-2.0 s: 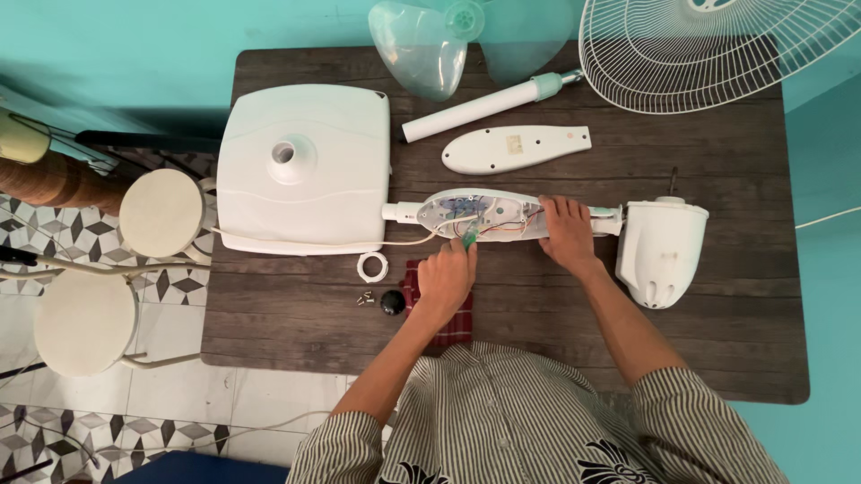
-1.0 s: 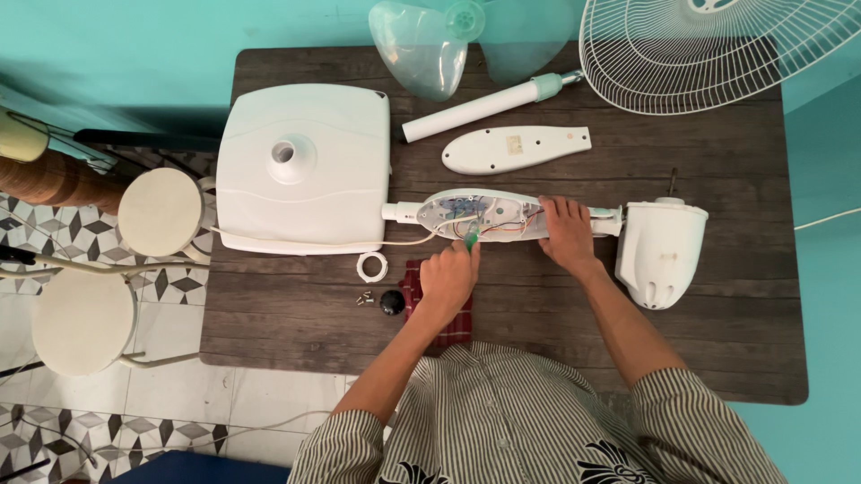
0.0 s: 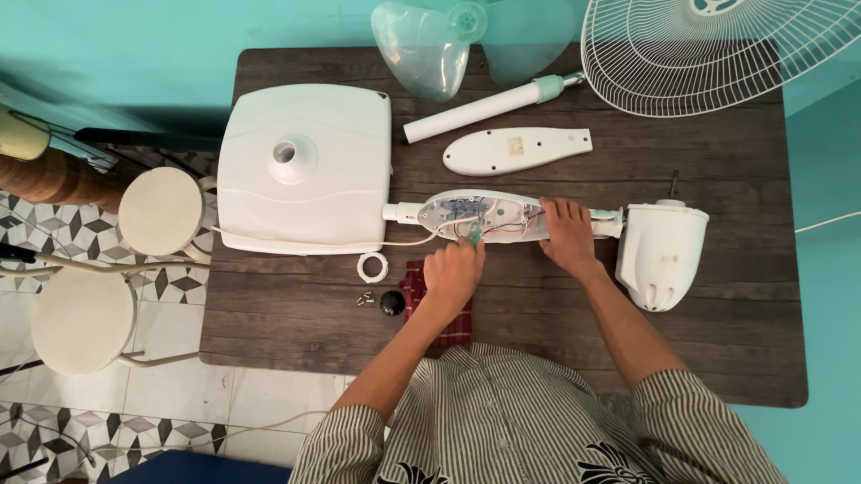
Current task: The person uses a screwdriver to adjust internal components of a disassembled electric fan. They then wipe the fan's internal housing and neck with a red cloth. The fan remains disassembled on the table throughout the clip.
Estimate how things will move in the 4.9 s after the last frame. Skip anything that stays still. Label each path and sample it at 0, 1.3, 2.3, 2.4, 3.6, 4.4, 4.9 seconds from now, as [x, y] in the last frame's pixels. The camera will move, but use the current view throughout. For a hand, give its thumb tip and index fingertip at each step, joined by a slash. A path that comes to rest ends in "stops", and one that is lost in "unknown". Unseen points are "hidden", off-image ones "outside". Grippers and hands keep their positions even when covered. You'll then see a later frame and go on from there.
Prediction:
left hand: [483, 243]/[463, 253] [472, 259]/[467, 226] [472, 259]/[461, 236] [476, 257]/[462, 243] [477, 257]/[459, 247] [469, 260]/[459, 233] [477, 245]/[457, 251]

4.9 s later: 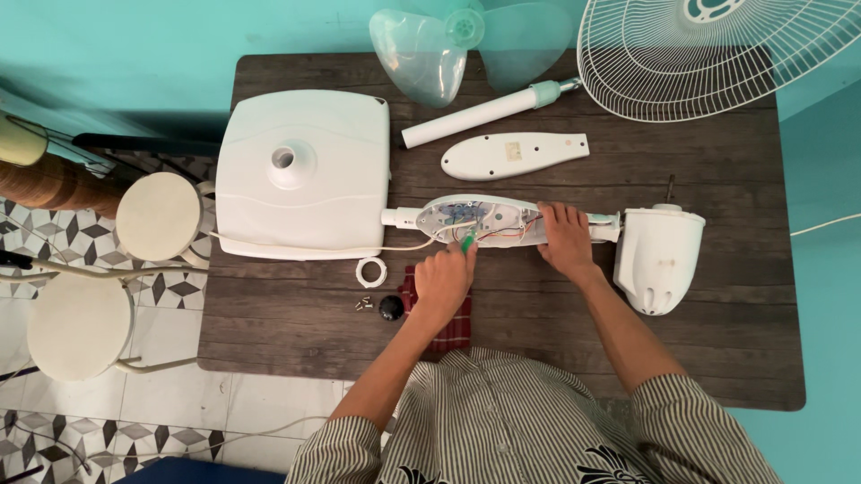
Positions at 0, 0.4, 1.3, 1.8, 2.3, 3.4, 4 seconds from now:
green-handled screwdriver: [468, 242] [471, 242] [471, 240] [471, 242] [470, 242] [449, 256] [431, 247]
left hand: [475, 248]/[454, 254] [469, 262]/[458, 237] [481, 262]/[459, 241] [479, 255]/[459, 253] [477, 246]/[458, 263] [453, 266]/[439, 279] [436, 256]/[422, 265]

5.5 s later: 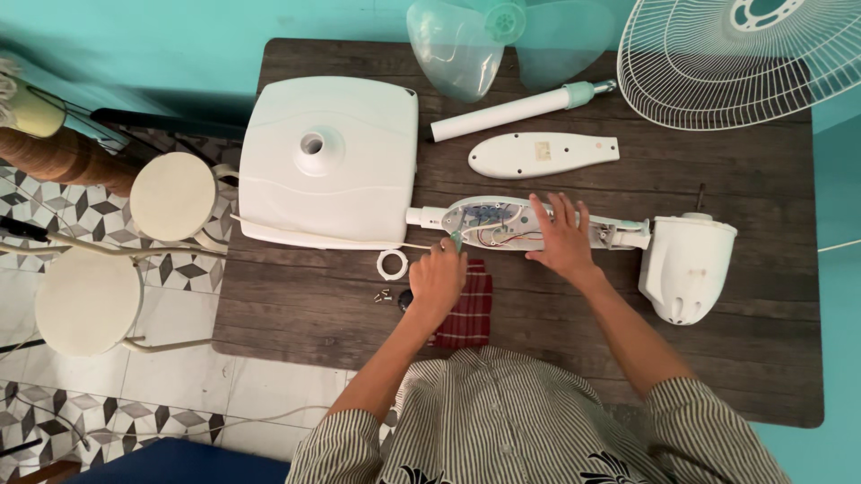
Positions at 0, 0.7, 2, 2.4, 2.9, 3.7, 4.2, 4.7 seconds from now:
left hand: [463, 256]/[445, 250] [463, 251]/[448, 257] [457, 254]/[446, 250] [455, 244]/[439, 252] [437, 259]/[438, 237] [451, 244]/[437, 252] [443, 260]/[444, 238] [455, 246]/[435, 249]

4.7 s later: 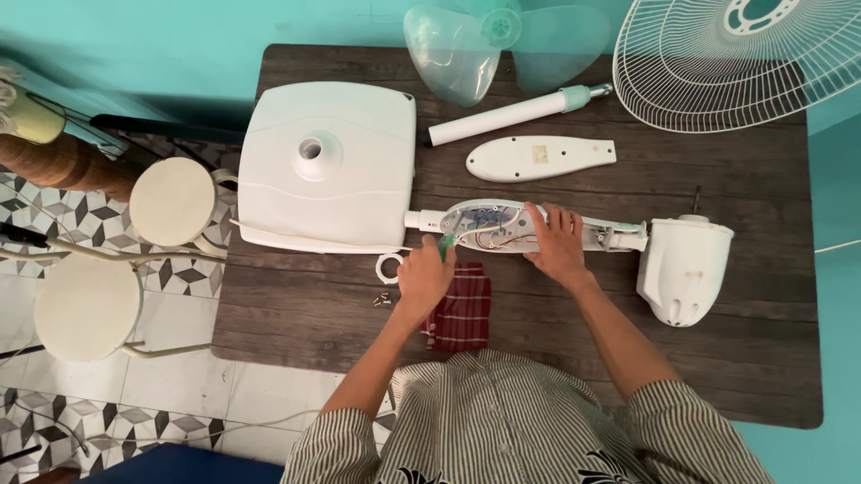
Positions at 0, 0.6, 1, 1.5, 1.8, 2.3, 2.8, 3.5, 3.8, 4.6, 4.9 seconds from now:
left hand: [451, 249]/[432, 252] [438, 262]/[437, 243] [450, 248]/[434, 252] [449, 267]/[436, 244] [447, 257]/[441, 246] [454, 237]/[436, 253] [449, 255]/[438, 240] [453, 241]/[433, 250] [447, 259]/[436, 240] [454, 242]/[431, 227] [453, 257]/[438, 248]

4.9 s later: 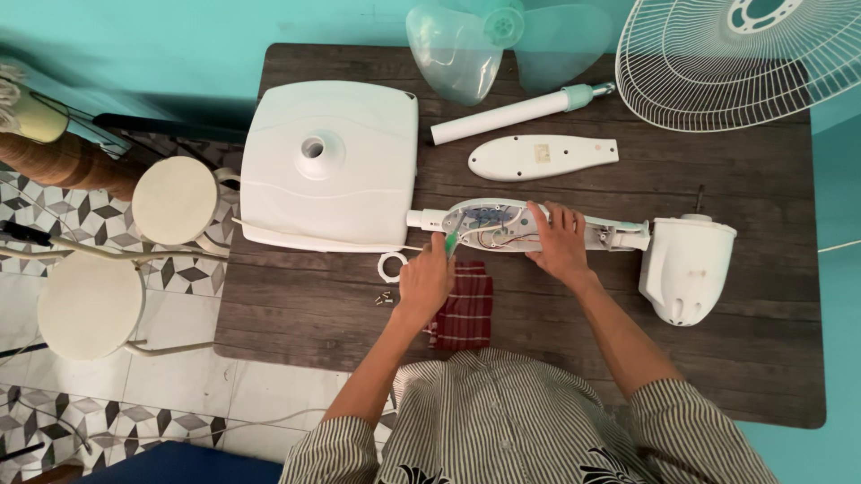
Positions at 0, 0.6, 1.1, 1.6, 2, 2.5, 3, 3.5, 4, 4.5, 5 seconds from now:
left hand: [454, 258]/[439, 248] [454, 241]/[434, 246] [451, 249]/[432, 245] [456, 245]/[435, 233] [447, 254]/[433, 243] [458, 239]/[433, 244] [455, 250]/[437, 242] [457, 237]/[431, 228] [452, 255]/[443, 236] [458, 239]/[433, 227] [450, 257]/[445, 230]

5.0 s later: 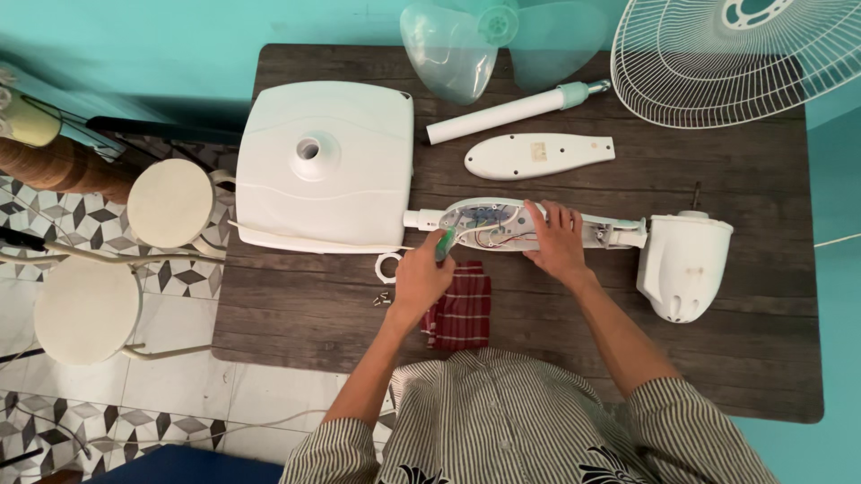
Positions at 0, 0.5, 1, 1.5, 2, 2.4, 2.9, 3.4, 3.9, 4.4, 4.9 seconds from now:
left hand: [447, 258]/[442, 231] [453, 238]/[431, 252] [457, 249]/[437, 233] [451, 248]/[436, 241] [447, 243]/[435, 235] [443, 257]/[435, 237] [451, 241]/[435, 258] [444, 258]/[436, 235] [448, 244]/[431, 255] [442, 259]/[431, 234] [448, 247]/[429, 256]

